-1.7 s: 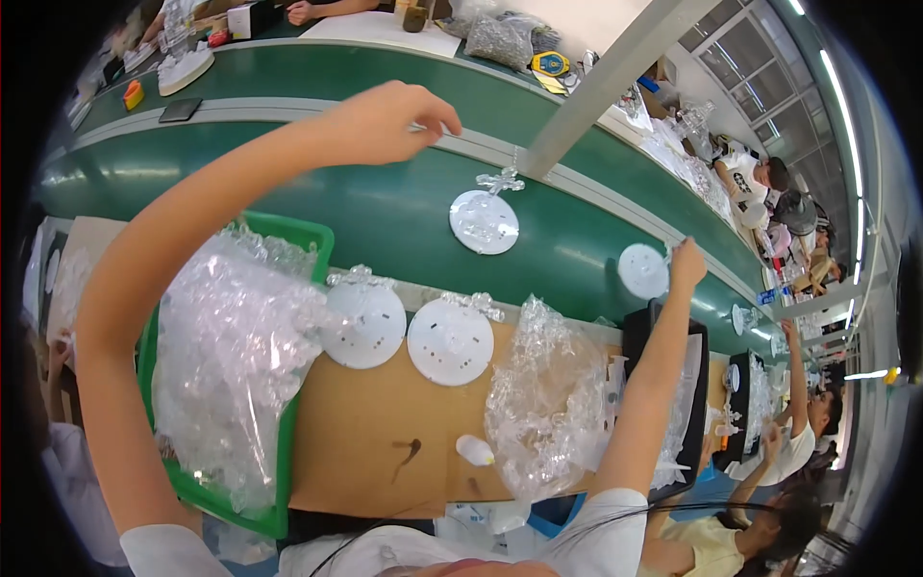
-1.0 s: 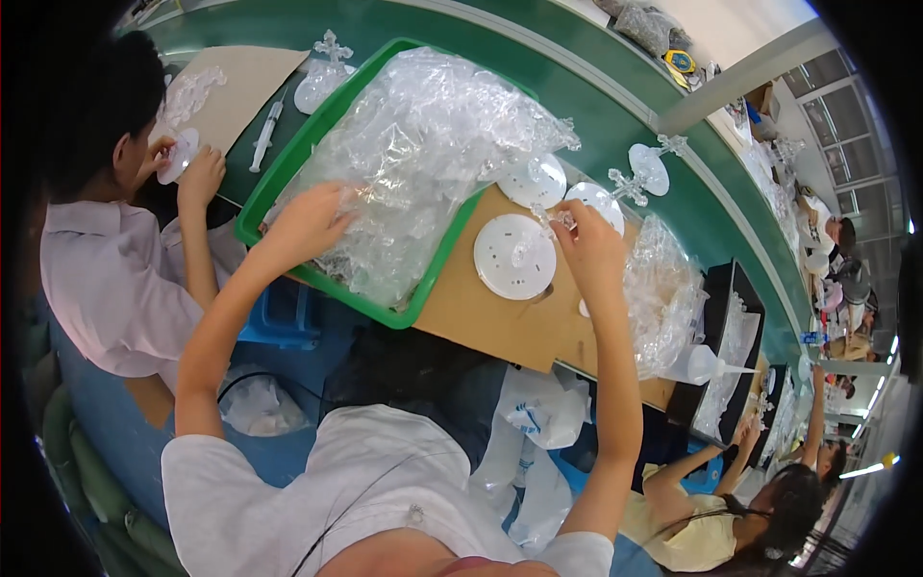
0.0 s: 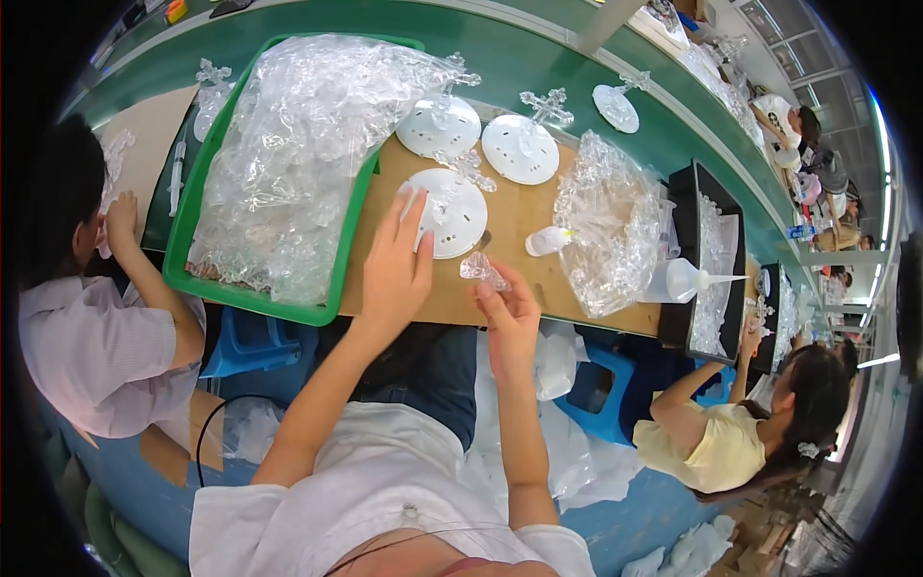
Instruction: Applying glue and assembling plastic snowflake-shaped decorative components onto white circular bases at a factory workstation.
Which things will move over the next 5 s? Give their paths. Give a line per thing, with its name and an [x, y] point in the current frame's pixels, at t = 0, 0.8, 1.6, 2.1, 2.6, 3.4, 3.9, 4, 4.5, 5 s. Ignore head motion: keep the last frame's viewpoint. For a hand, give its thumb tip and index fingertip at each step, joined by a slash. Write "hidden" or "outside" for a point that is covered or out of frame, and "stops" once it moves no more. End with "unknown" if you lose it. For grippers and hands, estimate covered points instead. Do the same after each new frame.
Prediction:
white round base with clear cross: [444, 213] [433, 254] [436, 236] [442, 236] [445, 231] [435, 225] stops
clear plastic figurine: [482, 270] [479, 262] [455, 258] [457, 260] [438, 239] [413, 228] stops
small clear plastic ornament: hidden hidden hidden hidden hidden hidden [666, 225] [626, 253] [446, 246] [436, 238]
left hand: [432, 241]/[432, 210] [423, 254]/[408, 225] [423, 274]/[417, 240] [427, 288]/[423, 244] [428, 269]/[427, 237] [396, 306]/[394, 272] [411, 317]/[423, 293] [419, 319]/[431, 296] [414, 304]/[431, 271] [419, 301]/[432, 261]
right hand: [482, 287]/[485, 261] [484, 277]/[486, 250] [457, 272]/[465, 257] [462, 275]/[472, 258] [442, 255]/[459, 238] [632, 245]/[631, 232] [650, 230]/[660, 219] [616, 252]/[625, 238] [456, 243]/[469, 239] [445, 245]/[464, 254]

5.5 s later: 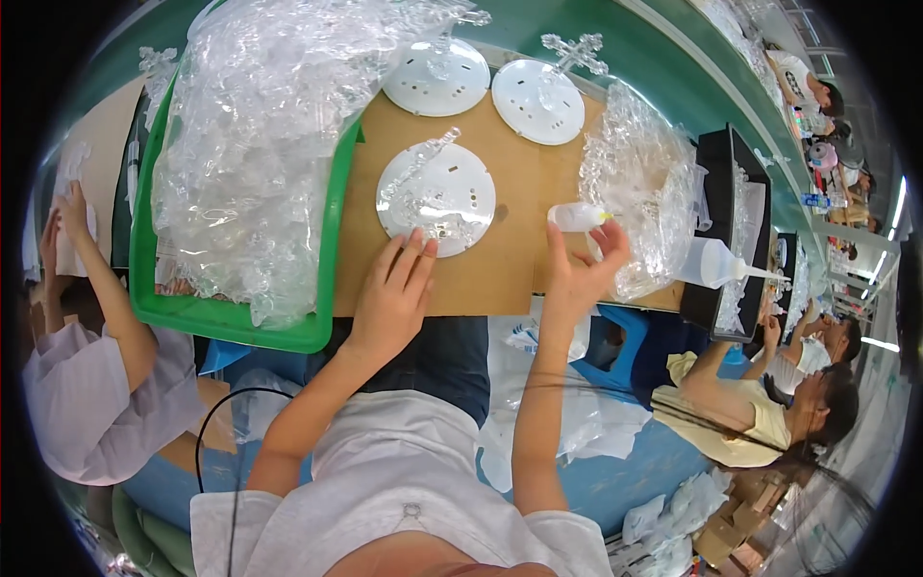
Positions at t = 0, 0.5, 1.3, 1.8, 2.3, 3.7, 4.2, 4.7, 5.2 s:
white round base with clear cross: [436, 199] [436, 199] [436, 199] [436, 199] [453, 203] [457, 205] [457, 205] [457, 205] [623, 41]
small glue bottle with yellow tip: [575, 218] [484, 304] [476, 302] [472, 302] [480, 309] [464, 304] [578, 217] stops
left hand: [427, 284]/[434, 243] [417, 279]/[431, 238] [411, 278]/[433, 237] [408, 278]/[431, 237] [418, 295]/[432, 256] [388, 290]/[411, 251] [406, 213]/[401, 156] [352, 288]/[365, 239] [324, 268]/[340, 234]
right hand: [561, 225]/[604, 223] [469, 318]/[502, 292] [463, 311]/[486, 286] [458, 312]/[481, 286] [465, 320]/[490, 290] [452, 314]/[475, 287] [555, 224]/[589, 206] [543, 222]/[539, 179] [721, 46]/[718, 30]

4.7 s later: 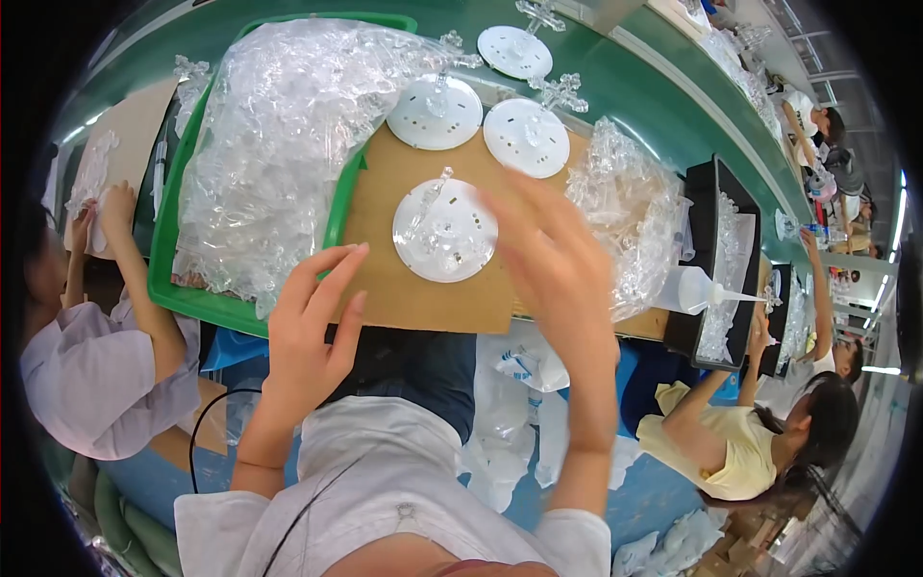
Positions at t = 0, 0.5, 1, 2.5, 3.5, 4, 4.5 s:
white round base with clear cross: [444, 229] [599, 78] [689, 148] [689, 148] [689, 148] hidden hidden
white round base with clear cross: [515, 52] [515, 52] [515, 52] [515, 52] [515, 52] [444, 232] [452, 249]
clear plastic figurine: hidden hidden hidden [258, 321] [486, 256] [496, 276] [486, 283]
left hand: [345, 290]/[359, 248] [325, 275]/[341, 246] [310, 292]/[327, 257] [268, 327]/[249, 302] [424, 215]/[409, 182] [441, 270]/[433, 233] [450, 313]/[452, 270]
right hand: [515, 244]/[508, 204] [690, 74]/[688, 59] [674, 102]/[679, 78] [466, 320]/[471, 279] [485, 268]/[496, 249] [499, 287]/[513, 263] [489, 300]/[508, 272]

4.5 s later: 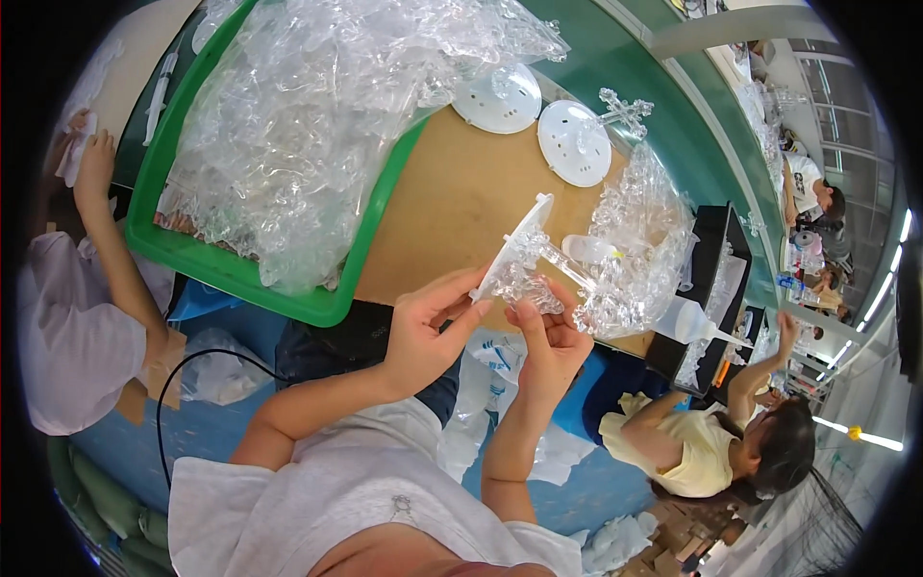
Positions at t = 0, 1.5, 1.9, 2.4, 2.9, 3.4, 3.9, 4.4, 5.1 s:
white round base with clear cross: [512, 250] [479, 216] stops
clear plastic figurine: [528, 287] [453, 216] stops
small clear plastic ornament: hidden hidden [680, 252] [475, 292] [484, 246] [487, 250] stops
left hand: [482, 309]/[494, 266] [403, 323]/[409, 276] [420, 329]/[437, 294] [472, 298]/[488, 252] [419, 278]/[435, 248] [414, 286]/[437, 253] [418, 285]/[436, 253] [423, 286]/[439, 256] [425, 291]/[444, 258]
right hand: [523, 303]/[544, 277] [648, 266]/[651, 260] [673, 250]/[678, 250] [496, 323]/[512, 290] [481, 255]/[498, 245] [480, 257]/[497, 249] [481, 259]/[499, 251] stops

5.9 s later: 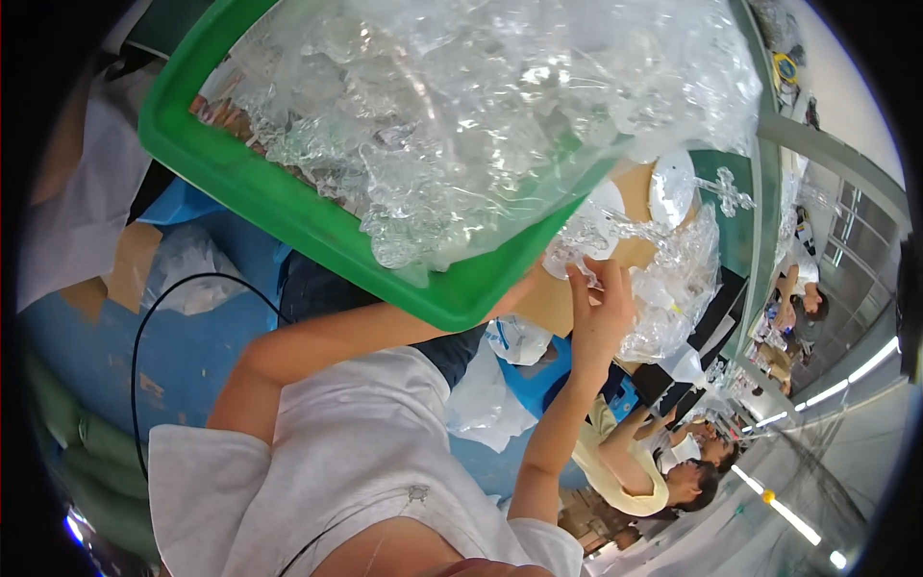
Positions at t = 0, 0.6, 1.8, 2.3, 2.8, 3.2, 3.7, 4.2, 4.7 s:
small glue bottle with yellow tip: [652, 291] [652, 291] [569, 347] [565, 332] [560, 338] [588, 347] [636, 310] stops
small clear plastic ornament: [577, 265] [586, 280] stops
left hand: [505, 274]/[530, 247] [513, 294]/[543, 272] [528, 278]/[559, 265] [542, 275]/[558, 262] [544, 276]/[559, 259] [531, 274]/[566, 260] [520, 278]/[567, 262] [515, 279]/[564, 262] [495, 285]/[534, 260]
right hand: [574, 267]/[588, 264] [589, 287]/[606, 281] [540, 332]/[572, 322] [532, 313]/[558, 307] [522, 319]/[550, 310] [552, 331]/[582, 319] [604, 294]/[636, 296] [587, 321]/[622, 324] [566, 287]/[585, 278]

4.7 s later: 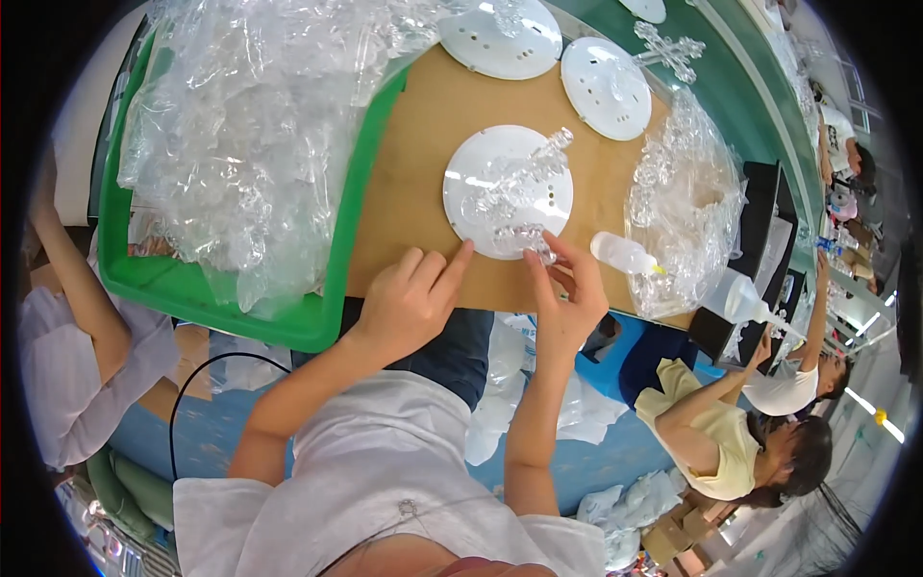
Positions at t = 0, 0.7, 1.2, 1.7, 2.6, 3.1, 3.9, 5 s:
white round base with clear cross: [645, 7] [645, 7] [645, 7] [645, 7] [723, 97] [734, 117] [677, 148] [677, 148]
small glue bottle with yellow tip: [622, 254] [622, 254] [622, 254] [622, 254] [622, 254] [622, 254] [622, 254] [533, 315]
left hand: [445, 283]/[468, 241] [439, 299]/[469, 252] [446, 298]/[471, 251] [473, 293]/[507, 245] [431, 294]/[457, 271] [434, 284]/[462, 260] [444, 257]/[479, 230] [459, 259]/[502, 229]
right hand: [527, 256]/[547, 237] [545, 267]/[565, 249] [544, 253]/[560, 235] [543, 246]/[560, 228] [764, 115]/[777, 122] [779, 128]/[780, 130] [685, 293]/[712, 288] [507, 311]/[532, 301]

